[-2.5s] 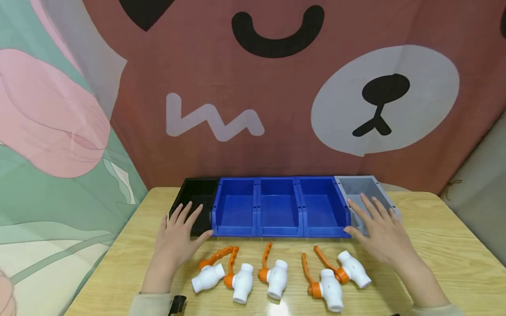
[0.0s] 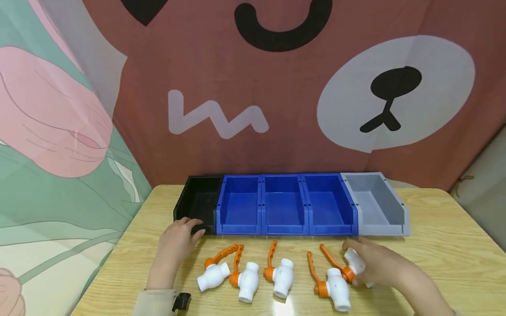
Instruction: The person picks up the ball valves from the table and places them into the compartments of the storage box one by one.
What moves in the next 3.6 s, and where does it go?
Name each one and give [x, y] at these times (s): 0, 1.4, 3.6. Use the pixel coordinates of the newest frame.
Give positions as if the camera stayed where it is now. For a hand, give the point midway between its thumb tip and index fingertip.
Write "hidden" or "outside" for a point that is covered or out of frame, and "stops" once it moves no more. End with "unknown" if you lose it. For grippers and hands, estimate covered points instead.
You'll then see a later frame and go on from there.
white ball valve with orange handle: [354, 266] [363, 265] [385, 201]
right hand: [351, 269] [360, 267] [384, 202]

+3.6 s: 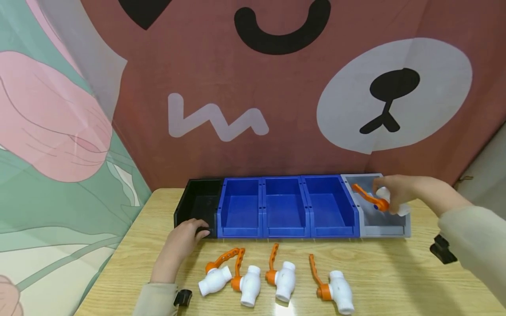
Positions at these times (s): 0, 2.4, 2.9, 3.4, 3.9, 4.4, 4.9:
white ball valve with orange handle: [387, 202] hidden hidden [371, 212] stops

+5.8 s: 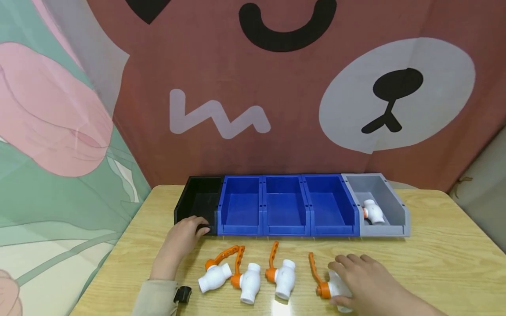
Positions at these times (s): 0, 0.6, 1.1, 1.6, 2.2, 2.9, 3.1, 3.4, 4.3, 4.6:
white ball valve with orange handle: [336, 289] [336, 289] [336, 289] [338, 289] [339, 280] [341, 250] [343, 242] [343, 234] [336, 212] [331, 208]
right hand: [332, 288] [332, 297] [331, 301] [335, 300] [342, 288] [341, 261] [343, 254] [343, 245] [335, 220] [331, 215]

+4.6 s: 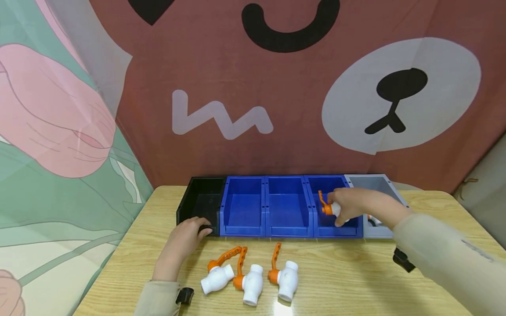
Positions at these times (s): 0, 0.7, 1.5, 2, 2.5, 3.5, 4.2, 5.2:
right hand: [334, 217] [326, 216] [327, 219] [327, 218] [327, 218] [333, 222] [343, 229] [327, 246]

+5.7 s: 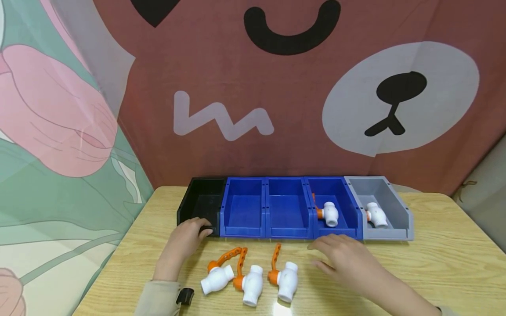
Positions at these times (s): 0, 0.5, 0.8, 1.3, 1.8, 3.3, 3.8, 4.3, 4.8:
white ball valve with orange handle: [285, 280] [285, 280] [285, 280] [283, 280] [283, 281] [282, 265] [291, 252] [294, 241] [294, 229]
right hand: [312, 256] [298, 274] [290, 280] [283, 287] [282, 291] [282, 270] [291, 256] [295, 249] [296, 237]

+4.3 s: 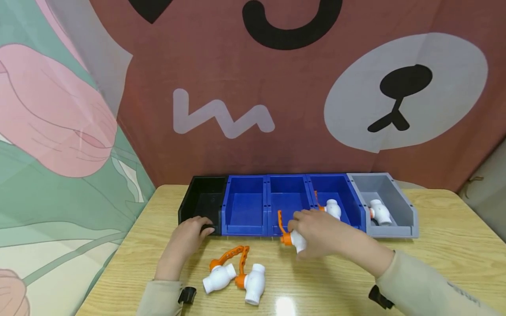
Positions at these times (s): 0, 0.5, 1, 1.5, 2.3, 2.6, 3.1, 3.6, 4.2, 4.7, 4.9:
white ball valve with orange handle: [296, 240] [296, 227] [296, 216] [291, 207] [284, 209] stops
right hand: [297, 248] [298, 235] [296, 224] [292, 214] [284, 215] [284, 215] [284, 215] [283, 214] [282, 212] [286, 211] [289, 214]

